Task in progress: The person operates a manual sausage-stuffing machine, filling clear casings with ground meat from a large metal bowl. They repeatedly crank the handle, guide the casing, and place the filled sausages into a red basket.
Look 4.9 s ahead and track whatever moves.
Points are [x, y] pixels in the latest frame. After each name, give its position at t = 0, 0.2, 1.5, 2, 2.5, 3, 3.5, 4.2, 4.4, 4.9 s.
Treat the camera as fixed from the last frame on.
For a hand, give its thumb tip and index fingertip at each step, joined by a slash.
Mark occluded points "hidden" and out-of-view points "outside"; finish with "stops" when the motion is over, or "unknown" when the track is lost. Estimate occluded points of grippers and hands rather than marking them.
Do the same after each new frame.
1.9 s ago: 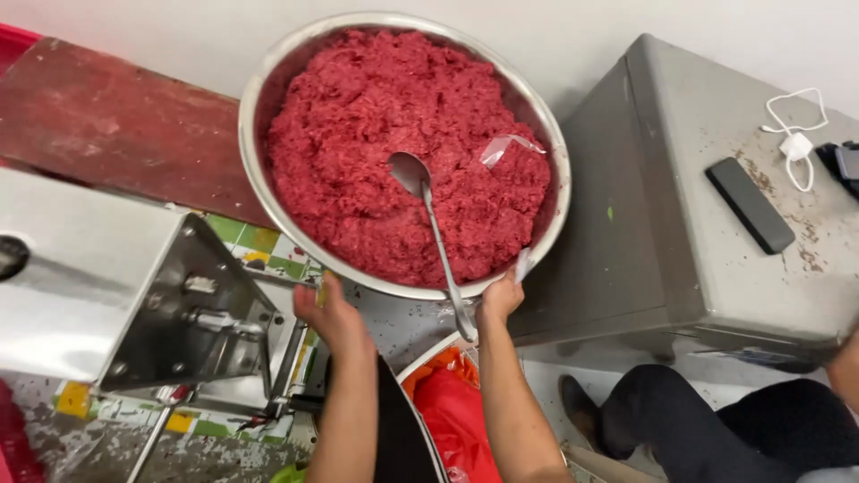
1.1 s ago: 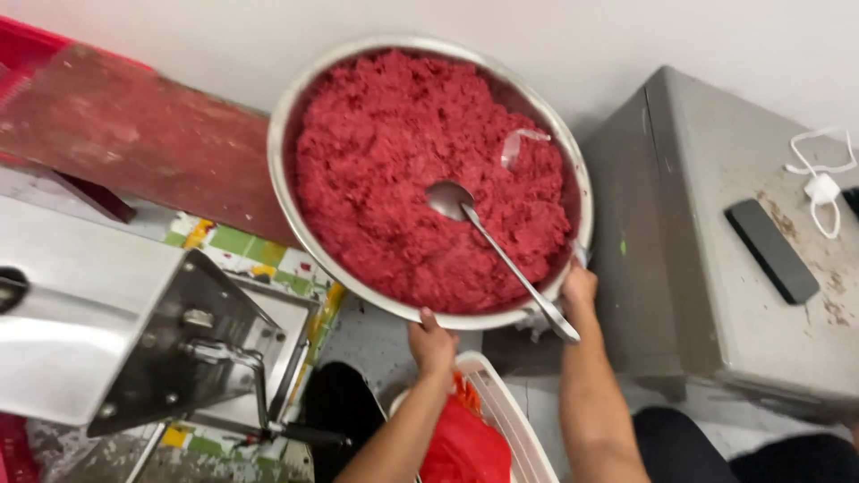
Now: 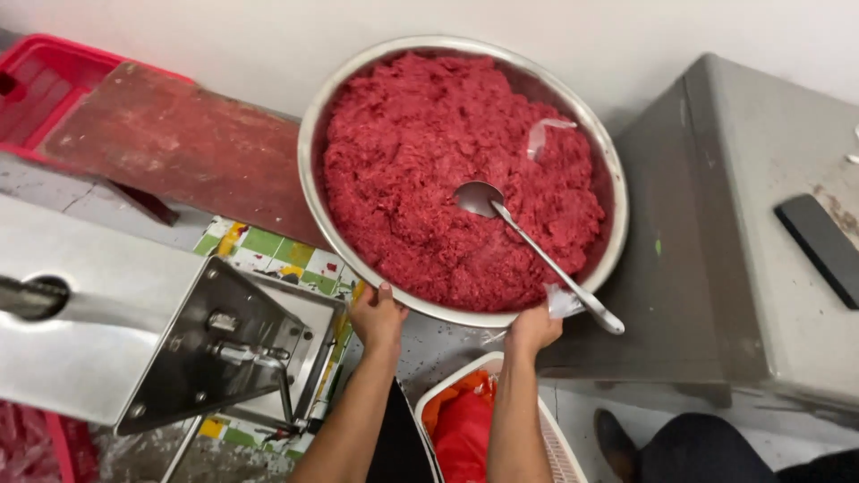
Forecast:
bundle of clear plastic casings: [562, 302] [587, 292] outside outside [379, 473] outside outside [426, 263] [397, 356] [354, 481]
metal crank with black handle: [287, 409] [287, 409] [287, 409] [287, 409] [287, 409] outside outside [388, 229] [358, 336] [307, 451]
clear sausage casing: hidden hidden outside outside outside outside [189, 446] [193, 459] [200, 449] [176, 477]
left hand: [383, 285]/[375, 280] [422, 304]/[418, 300] outside outside outside outside/[157, 458] [190, 452]/[190, 438] [190, 475]/[199, 480] [195, 457]/[207, 469] [176, 477]/outside
right hand: [535, 297]/[550, 292] [565, 293]/[572, 286] outside outside [385, 466]/[362, 444] outside outside [425, 258]/[425, 236] [389, 379]/[394, 357] outside/[363, 478]

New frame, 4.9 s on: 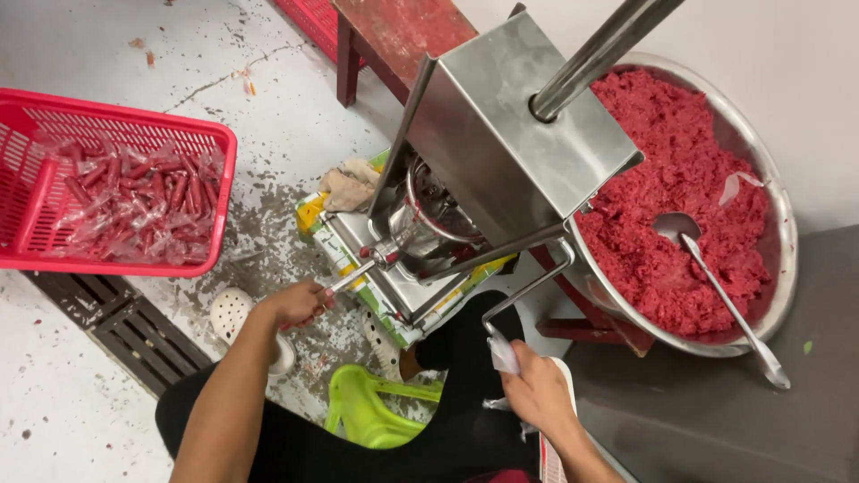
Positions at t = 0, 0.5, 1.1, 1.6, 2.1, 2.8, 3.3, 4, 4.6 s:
bundle of clear plastic casings: [506, 366] [505, 414] [494, 398] [524, 331] [756, 222] [497, 396] [444, 439] [443, 400] [508, 393]
metal crank with black handle: [489, 322] [478, 362] [476, 345] [523, 279] [734, 163] [480, 324] stops
clear sausage casing: [329, 291] [306, 303] [295, 310] [295, 311] [243, 267] hidden hidden hidden hidden
clear sausage casing: hidden hidden hidden hidden hidden hidden hidden [375, 386] [282, 323]
left hand: [332, 291]/[333, 311] [315, 303]/[315, 320] [309, 309]/[300, 320] [305, 321]/[289, 319] [228, 272]/[237, 287] [295, 349]/[281, 323] [428, 399]/[447, 385] [352, 365]/[376, 362] [280, 322]/[278, 309]
right hand: [511, 371]/[511, 369] [517, 435]/[514, 426] [505, 408]/[500, 402] [534, 326]/[542, 316] [744, 203]/[766, 200] [540, 349]/[512, 346] [422, 425]/[426, 433] [444, 362]/[422, 376] [511, 360]/[496, 362]

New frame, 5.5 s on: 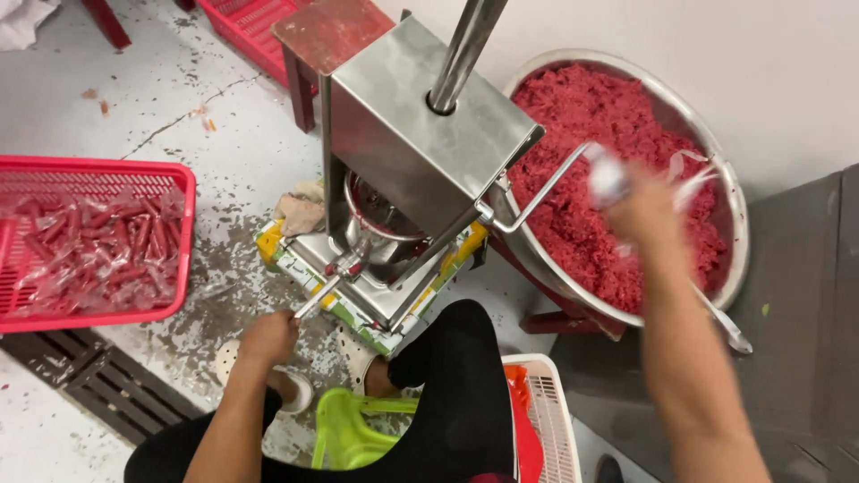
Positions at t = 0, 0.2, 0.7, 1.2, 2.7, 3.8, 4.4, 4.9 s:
bundle of clear plastic casings: [620, 188] [476, 330] [563, 414] [632, 372] [448, 382] [381, 420] [464, 397] [468, 403]
metal crank with black handle: [587, 148] [451, 297] [496, 347] [555, 300] [512, 233] stops
clear sausage casing: [306, 307] [322, 294] [302, 317] [278, 340] hidden hidden hidden hidden
left hand: [297, 324]/[294, 318] [315, 309]/[316, 318] [307, 319]/[307, 329] [294, 330]/[292, 340] [218, 308]/[197, 295] [343, 387]/[363, 380] [249, 353]/[241, 343] [244, 356]/[239, 341]
right hand: [609, 208]/[613, 183] [479, 350]/[478, 335] [531, 415]/[565, 426] [663, 393]/[633, 374] [452, 334]/[437, 331] [370, 393]/[361, 390] [463, 359]/[450, 379] [459, 374]/[455, 393]

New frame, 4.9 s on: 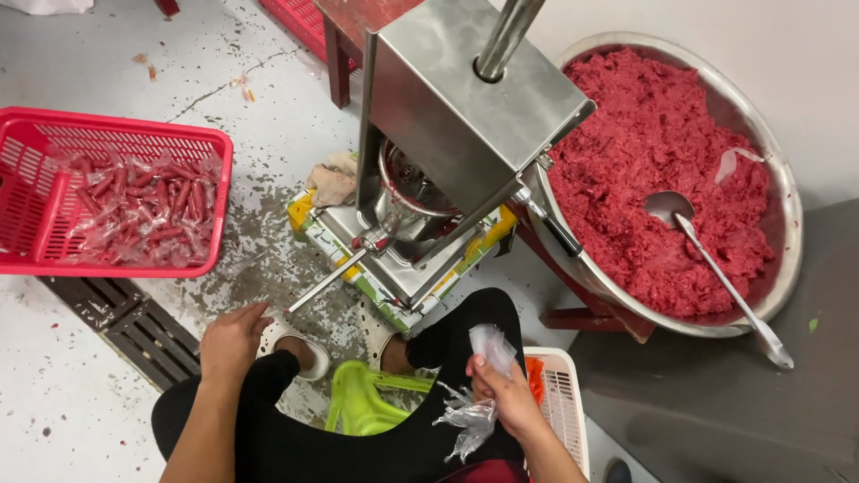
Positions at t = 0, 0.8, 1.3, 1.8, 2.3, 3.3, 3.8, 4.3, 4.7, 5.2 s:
bundle of clear plastic casings: [485, 385] [567, 250] [468, 373] [739, 271] [765, 178] [642, 349] [539, 287] [410, 380] [423, 380] [417, 382]
metal crank with black handle: [546, 219] [546, 222] [452, 327] [678, 211] [735, 129] [576, 295] [487, 254] [495, 249] stops
clear sausage casing: [266, 323] [318, 291] [339, 273] [327, 283] [289, 317] [290, 309] [195, 235] hidden hidden hidden
left hand: [269, 318]/[265, 304] [359, 286]/[358, 264] [334, 280]/[331, 290] [328, 289]/[324, 296] [315, 302]/[311, 314] [297, 360]/[292, 332] [199, 261]/[186, 261] [380, 349]/[396, 328] [363, 346]/[388, 312] [370, 356]/[390, 339]
right hand: [478, 356]/[472, 374] [560, 248]/[569, 231] [475, 388]/[487, 381] [740, 250]/[719, 258] [728, 188]/[758, 171] [631, 354]/[624, 329] [528, 297]/[526, 292] [391, 385]/[383, 385] [398, 358]/[386, 362] [397, 357]/[389, 362]

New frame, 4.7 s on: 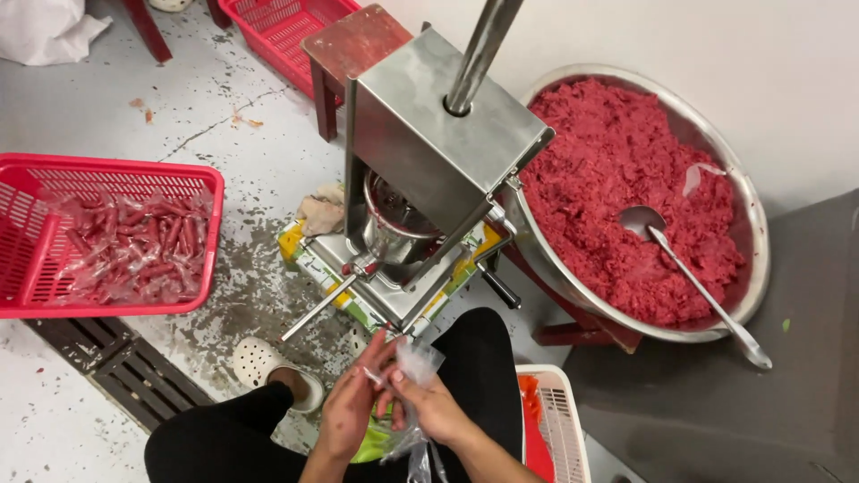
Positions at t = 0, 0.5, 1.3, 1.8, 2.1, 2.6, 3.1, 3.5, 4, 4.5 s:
bundle of clear plastic casings: [417, 396] [412, 399] [475, 396] [506, 359] [496, 310] [698, 237] [590, 231] [557, 232] [541, 363] [481, 342]
metal crank with black handle: [482, 264] [482, 264] [482, 264] [482, 264] [464, 283] [628, 204] [568, 205] [538, 223] [503, 331] [452, 298]
clear sausage casing: [374, 377] [365, 380] [256, 359] [295, 329] [308, 318] [341, 297] [315, 329] [293, 343] [255, 357] hidden
left hand: [357, 364]/[380, 330] [365, 375]/[383, 358] [263, 344]/[254, 347] [311, 328]/[301, 323] [374, 323]/[375, 300] [336, 312]/[337, 314] [326, 317]/[329, 318] [312, 329]/[315, 333] [286, 377]/[267, 362] [355, 343]/[347, 312]
right hand: [392, 376]/[381, 381] [391, 375]/[384, 381] [462, 363]/[448, 374] [497, 335]/[489, 343] [479, 325]/[489, 308] [654, 268]/[701, 241] [577, 238]/[589, 236] [547, 245]/[559, 239] [531, 379]/[553, 392] [475, 350]/[471, 330]

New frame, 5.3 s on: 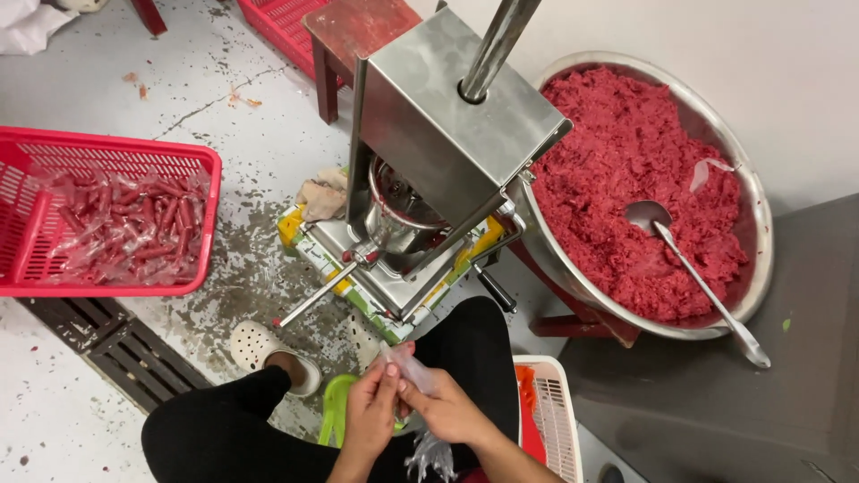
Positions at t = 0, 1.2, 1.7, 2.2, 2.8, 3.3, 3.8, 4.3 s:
bundle of clear plastic casings: [421, 405] [499, 387] [514, 342] [521, 361] [556, 226] [553, 276] [539, 288] [701, 172]
metal crank with black handle: [476, 266] [476, 266] [476, 266] [507, 312] [545, 227] [505, 255] [495, 253] [652, 175]
clear sausage casing: [392, 357] [258, 324] [287, 317] [314, 294] [327, 292] [308, 314] [293, 324] [276, 330]
left hand: [397, 369]/[411, 347] [255, 325]/[249, 316] [307, 322]/[295, 310] [307, 308]/[311, 319] [340, 287]/[340, 291] [321, 300]/[326, 306] [310, 306]/[314, 312] [292, 326]/[297, 329]
right hand: [397, 384]/[391, 393] [488, 349]/[475, 356] [505, 315]/[499, 317] [525, 394]/[520, 375] [538, 229]/[559, 227] [480, 272]/[507, 282] [478, 272]/[502, 282] [648, 203]/[638, 223]

